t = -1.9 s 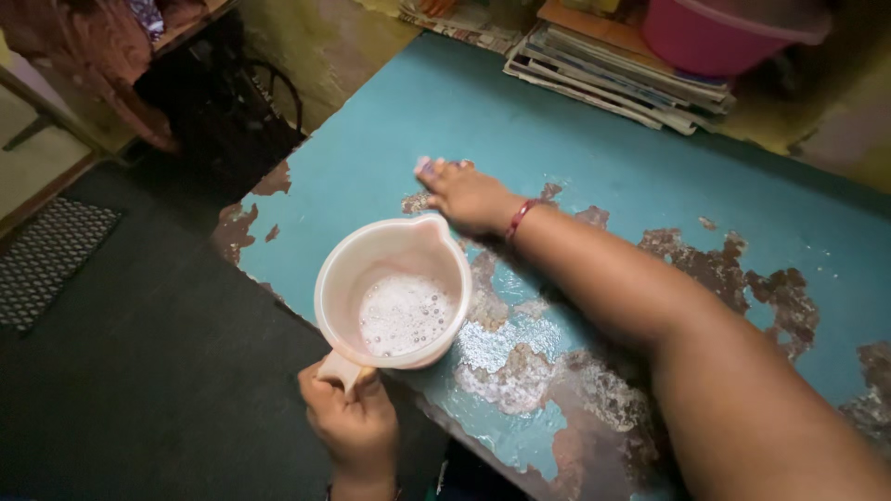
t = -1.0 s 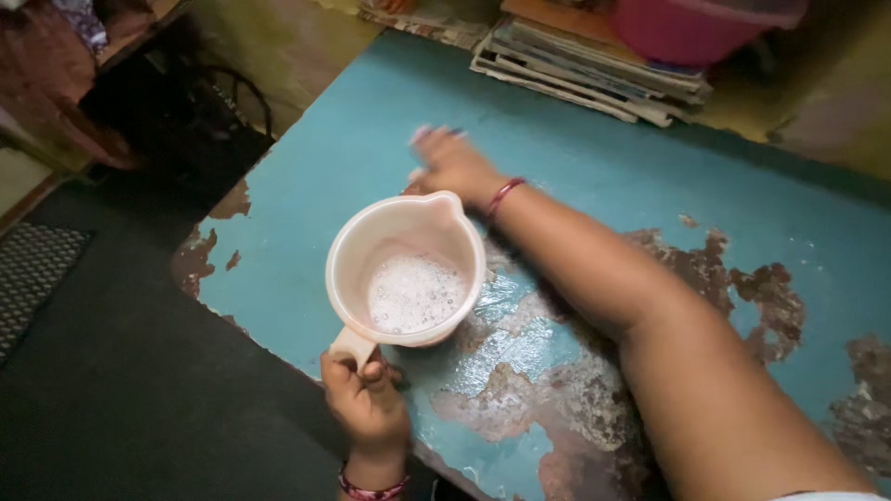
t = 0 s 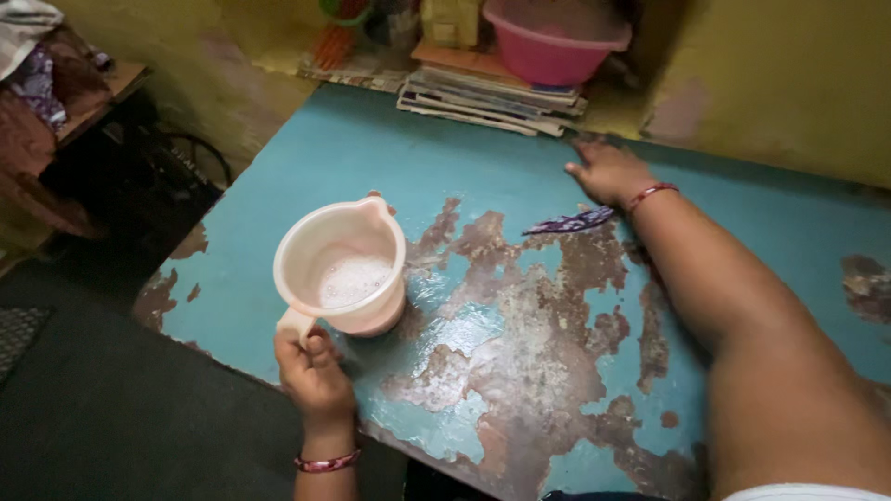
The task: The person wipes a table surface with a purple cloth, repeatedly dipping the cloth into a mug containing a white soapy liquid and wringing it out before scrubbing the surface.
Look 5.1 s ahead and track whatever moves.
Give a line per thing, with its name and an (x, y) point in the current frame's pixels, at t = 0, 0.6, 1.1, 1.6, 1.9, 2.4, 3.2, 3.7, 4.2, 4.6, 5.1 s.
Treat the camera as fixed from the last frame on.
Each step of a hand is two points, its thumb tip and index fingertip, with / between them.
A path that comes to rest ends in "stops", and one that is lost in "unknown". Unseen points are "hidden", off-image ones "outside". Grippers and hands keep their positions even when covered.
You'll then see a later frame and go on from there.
translucent white plastic mug: (344, 267) (343, 266) (340, 262) (320, 258) (320, 262) (332, 278) stops
purple paisley cloth: (578, 221) (577, 226) (462, 264) (409, 273) (534, 278) (563, 264) (495, 357) (519, 382) (512, 340) (536, 347) (478, 351)
left hand: (317, 340)/(315, 332) (307, 348)/(322, 330) (319, 336)/(325, 335) (345, 329)/(330, 329) (350, 331)/(331, 327) (330, 347)/(247, 343) (451, 343)/(455, 327) (549, 384)/(511, 330) (419, 346)/(437, 322) (479, 391)/(456, 346) (346, 391)/(340, 370)
right hand: (569, 168)/(577, 140) (536, 171)/(558, 137) (468, 262)/(447, 258) (431, 275)/(386, 260) (463, 320)/(438, 314) (533, 247)/(537, 232) (546, 345)/(544, 328) (554, 361)/(524, 353) (570, 275)/(542, 286) (606, 243)/(580, 249) (791, 158)/(780, 150)

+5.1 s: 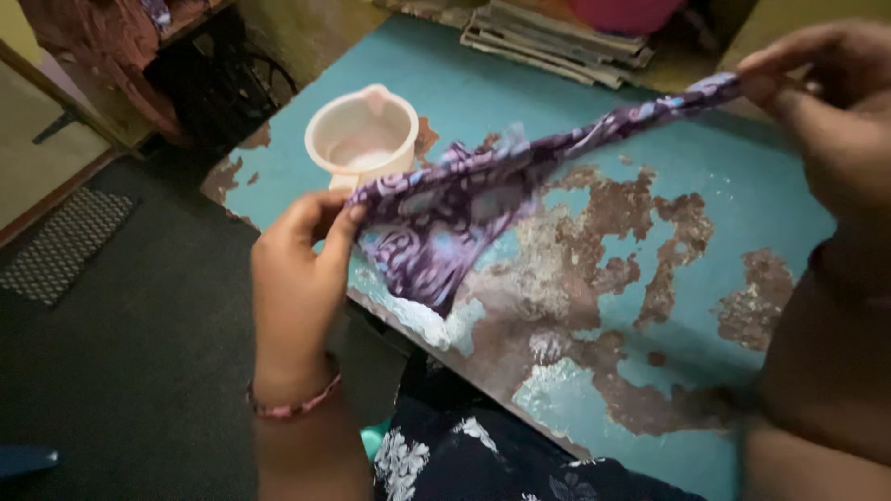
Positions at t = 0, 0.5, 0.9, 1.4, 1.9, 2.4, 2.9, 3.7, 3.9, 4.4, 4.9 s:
translucent white plastic mug: (362, 139) (362, 139) (362, 139) (362, 139) (362, 139) (362, 139) (366, 156) (376, 155) stops
purple paisley cloth: (466, 209) (503, 307) (542, 232) (528, 188) (490, 259) (467, 274) (460, 295) (464, 325) (505, 344) (545, 343) (505, 314)
left hand: (358, 223)/(356, 210) (498, 291)/(491, 244) (383, 259)/(395, 234) (320, 222)/(328, 171) (395, 393)/(412, 347) (372, 228)/(361, 220) (379, 220)/(354, 210) (390, 219)/(390, 213) (388, 221)/(392, 216) stops
right hand: (763, 65)/(758, 61) (531, 277)/(516, 264) (613, 207)/(619, 206) (647, 99)/(635, 82) (615, 228)/(596, 204) (439, 267)/(451, 217) (479, 342)/(446, 300) (456, 384)/(418, 354) (521, 405)/(478, 362) (522, 396)/(491, 342) (469, 281)/(454, 236)

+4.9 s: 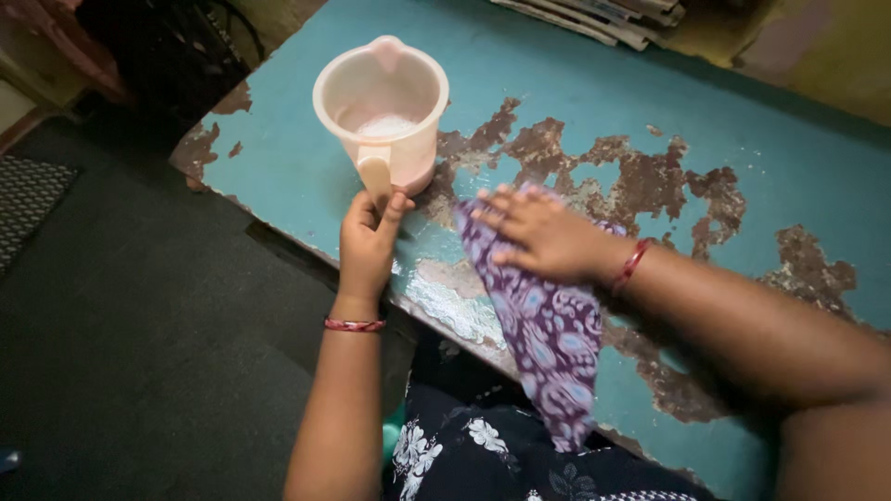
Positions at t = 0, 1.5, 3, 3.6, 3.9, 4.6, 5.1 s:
purple paisley cloth: (543, 309) (560, 132) (643, 109) (844, 175) (810, 158) (864, 178) (792, 174)
left hand: (399, 198)/(400, 197) (395, 202)/(392, 204) (395, 199)/(393, 203) (391, 191)/(387, 197) (389, 187)/(385, 193) (382, 194)/(379, 201) (395, 194)/(388, 196)
right hand: (490, 265)/(470, 213) (557, 91)/(580, 54) (660, 87)/(687, 57) (875, 153)/outside (786, 115)/(843, 115) outside (748, 152)/(810, 134)

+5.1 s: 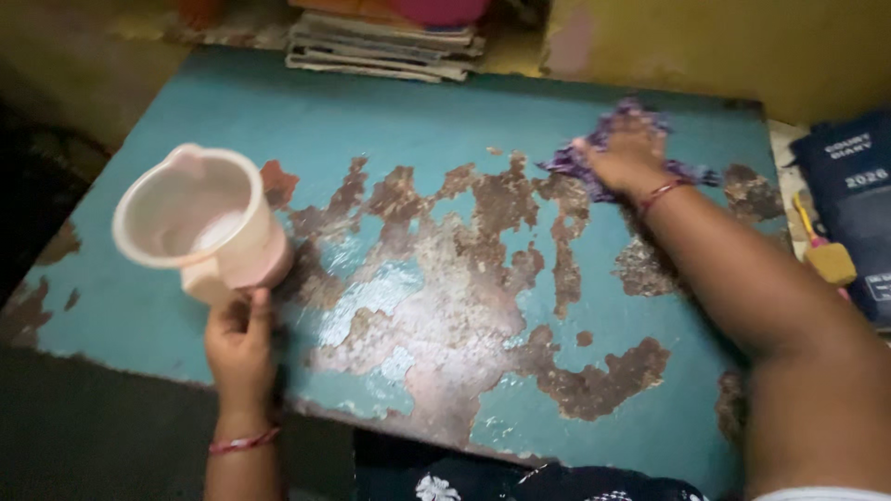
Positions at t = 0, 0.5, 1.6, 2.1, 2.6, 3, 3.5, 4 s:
translucent white plastic mug: (205, 223) (197, 233) (197, 239) (184, 238) (227, 221) (271, 217) stops
purple paisley cloth: (610, 156) (384, 231) (362, 368) (357, 331) (398, 253) (350, 372) (358, 315) (428, 410)
left hand: (261, 298)/(257, 300) (264, 302)/(265, 301) (259, 299)/(262, 298) (247, 245)/(244, 245) (282, 250)/(273, 239) (318, 249)/(312, 233) (319, 243)/(311, 228) (317, 238)/(309, 228)
right hand: (577, 143)/(619, 112) (360, 267)/(351, 211) (395, 403)/(356, 379) (348, 399)/(321, 353) (395, 273)/(379, 231) (374, 436)/(327, 405) (354, 364)/(319, 340) (471, 462)/(425, 445)

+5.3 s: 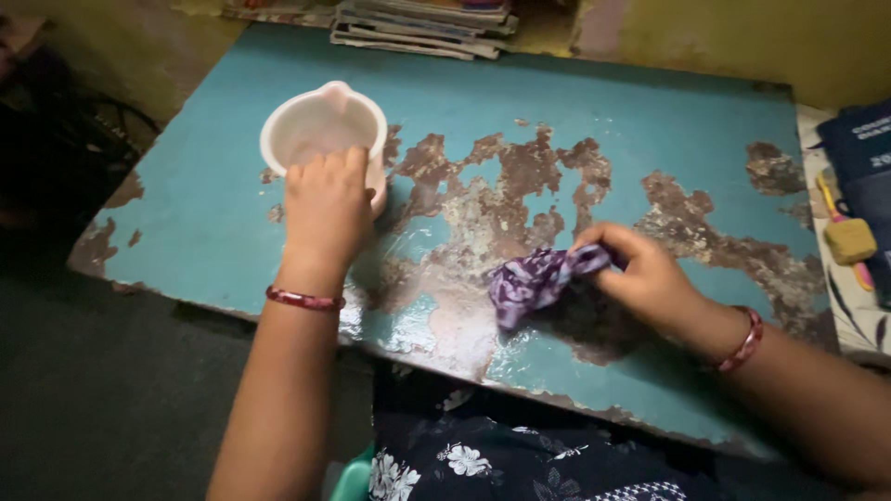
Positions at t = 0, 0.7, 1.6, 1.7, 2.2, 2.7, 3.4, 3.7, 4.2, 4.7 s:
translucent white plastic mug: (326, 143) (332, 137) (332, 137) (332, 137) (328, 150) (355, 146) (363, 121) (370, 114) (384, 106) (390, 104)
purple paisley cloth: (540, 280) (537, 206) (483, 282) (482, 278) (468, 302) (509, 203) (502, 181) (562, 122) (527, 171) (502, 198)
left hand: (372, 191)/(359, 166) (450, 161)/(442, 155) (360, 191)/(266, 162) (353, 188)/(277, 180) (319, 176)/(335, 202) (329, 176)/(343, 196) (412, 149)/(392, 131) (410, 154)/(396, 133) (418, 141)/(409, 124) (422, 139)/(413, 128)
right hand: (581, 278)/(568, 259) (600, 166)/(585, 153) (479, 297)/(470, 231) (464, 300)/(464, 230) (448, 314)/(425, 255) (516, 188)/(531, 143) (481, 226)/(475, 181) (540, 158)/(548, 118) (474, 220)/(464, 188) (483, 184)/(497, 138)

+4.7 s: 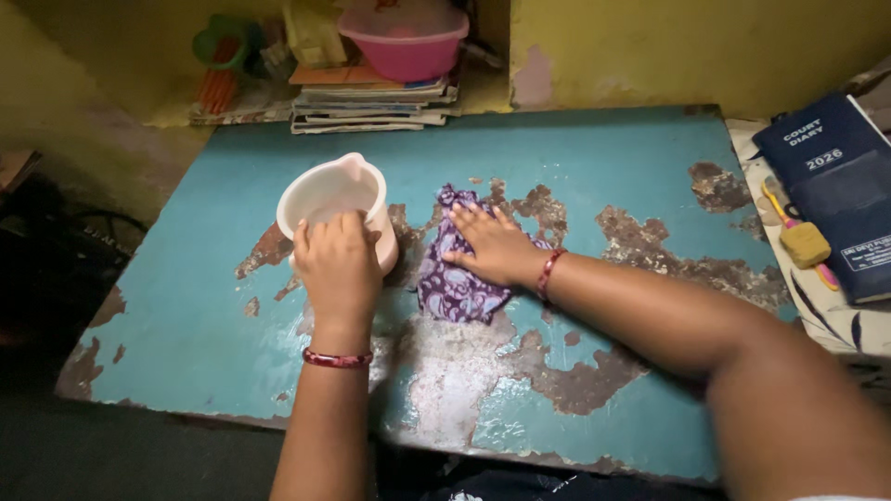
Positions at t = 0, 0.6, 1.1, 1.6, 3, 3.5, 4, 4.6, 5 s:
translucent white plastic mug: (336, 209) (381, 185) (406, 160) (427, 152) (441, 139) (439, 150) (440, 149) (447, 148) (448, 151)
purple paisley cloth: (466, 264) (465, 215) (526, 174) (543, 157) (644, 123) (516, 187) (677, 136) (566, 231) (553, 204)
left hand: (374, 232)/(363, 223) (414, 211)/(404, 197) (437, 187)/(429, 175) (458, 185)/(448, 172) (472, 178)/(464, 164) (469, 189)/(460, 178) (466, 192)/(463, 176) (460, 191)/(459, 166) (458, 192)/(457, 158)
right hand: (445, 255)/(452, 209) (437, 215)/(446, 174) (522, 157)/(544, 128) (536, 149)/(547, 121) (604, 136)/(633, 109) (491, 237)/(490, 191) (649, 166)/(673, 136) (541, 286)/(528, 240) (517, 258)/(505, 213)

